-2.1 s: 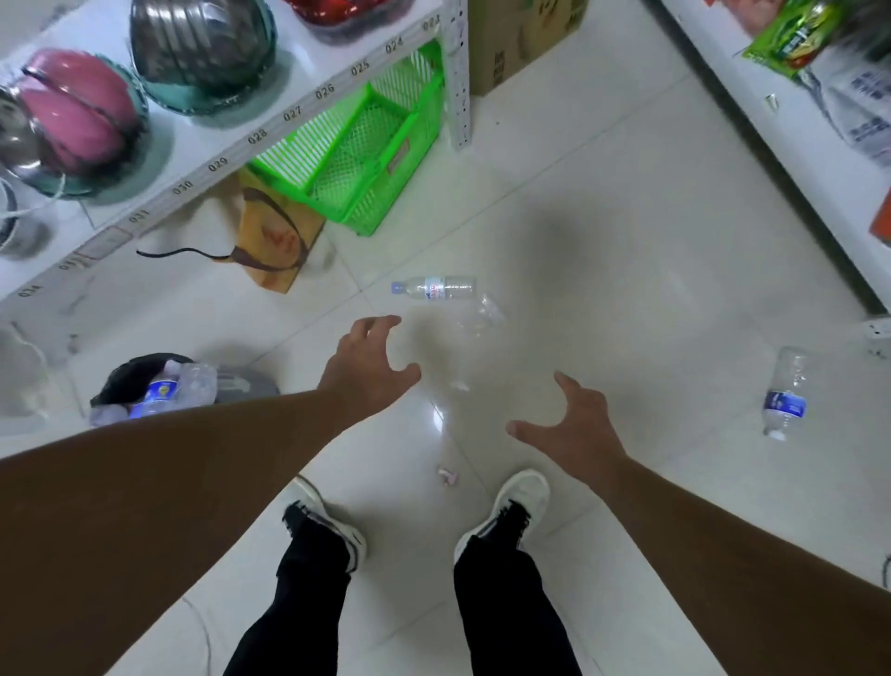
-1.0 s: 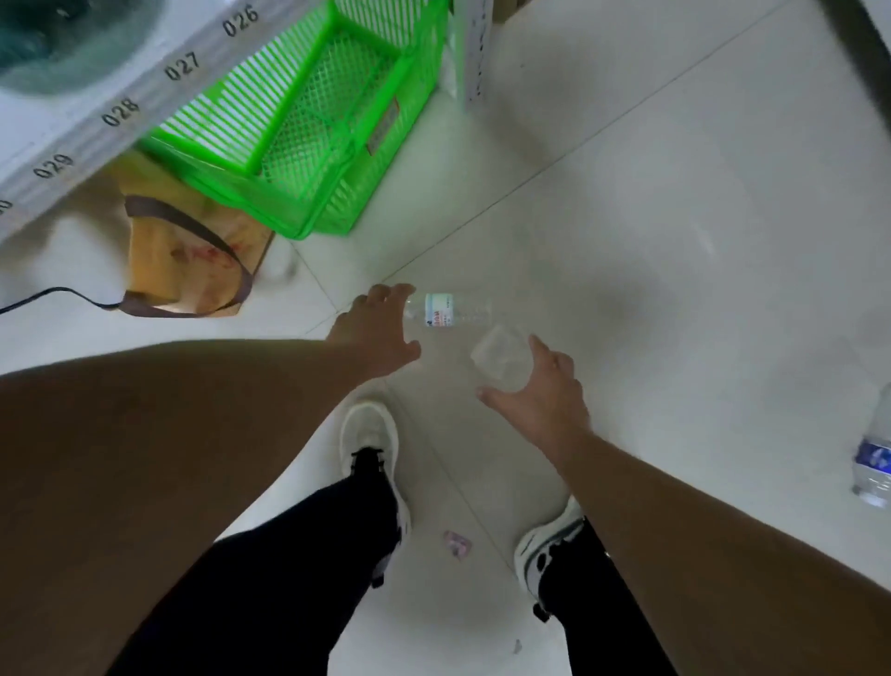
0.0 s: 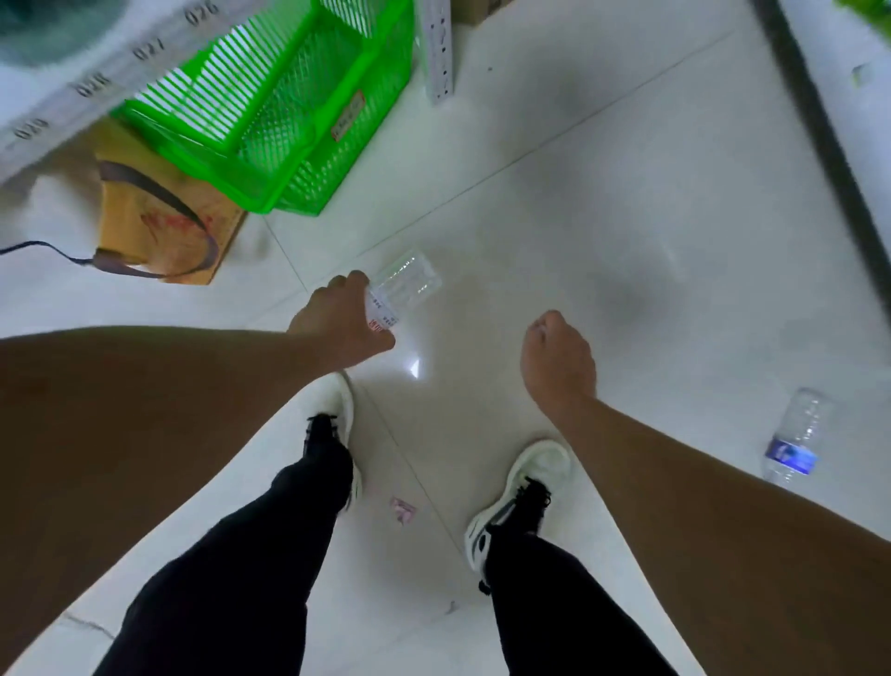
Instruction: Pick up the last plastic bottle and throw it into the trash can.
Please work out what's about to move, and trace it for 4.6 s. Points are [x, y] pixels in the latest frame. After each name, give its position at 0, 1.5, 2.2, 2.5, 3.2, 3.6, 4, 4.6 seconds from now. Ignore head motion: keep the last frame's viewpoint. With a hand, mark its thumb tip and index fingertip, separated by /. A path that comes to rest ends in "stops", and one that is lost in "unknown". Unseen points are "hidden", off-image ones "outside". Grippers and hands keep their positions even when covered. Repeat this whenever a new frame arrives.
clear plastic bottle with white and red label: [386, 301] outside outside [299, 611] [244, 619] outside outside outside
left hand: [388, 339]/[365, 299] outside/[196, 670] outside [319, 619]/[297, 596] [271, 626]/[243, 609] outside outside outside
right hand: [539, 330]/[533, 336] outside/[410, 675] outside/[440, 663] [383, 577]/[400, 539] [385, 574]/[390, 574] outside outside outside

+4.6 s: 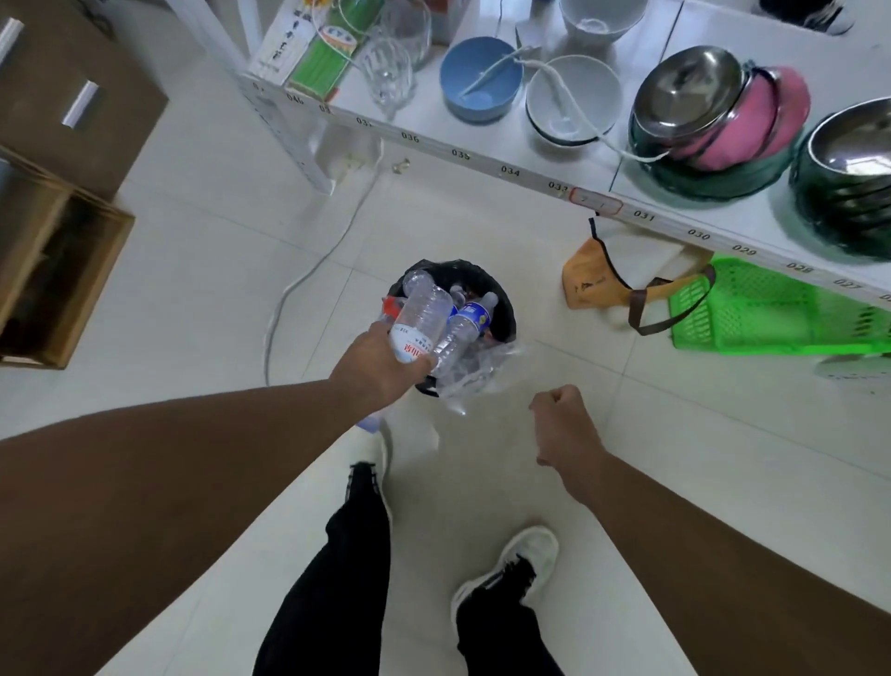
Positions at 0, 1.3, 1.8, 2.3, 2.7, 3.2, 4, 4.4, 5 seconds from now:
clear plastic bottle with white and red label: [412, 340] [445, 291] stops
left hand: [435, 358]/[396, 337] [440, 299]/[430, 266] [506, 368]/[511, 322] [762, 671]/[784, 612] outside outside outside outside outside
right hand: [542, 396]/[539, 404] [491, 357]/[504, 320] [564, 460]/[593, 435] outside outside outside outside outside outside

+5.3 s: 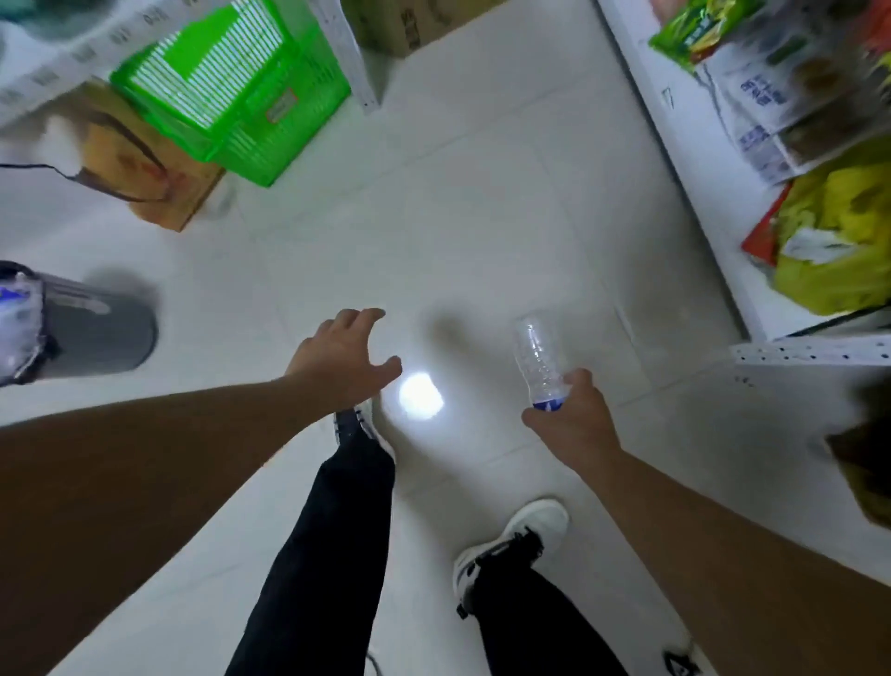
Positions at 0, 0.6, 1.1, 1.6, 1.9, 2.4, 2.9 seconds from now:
clear plastic bottle with blue label: [543, 376] [289, 454] [47, 467] [8, 399] outside outside [20, 319]
left hand: [397, 358]/[380, 313] [205, 432]/[215, 427] outside outside outside outside outside
right hand: [527, 416]/[560, 384] [267, 504]/[268, 445] outside/[11, 449] outside outside outside outside

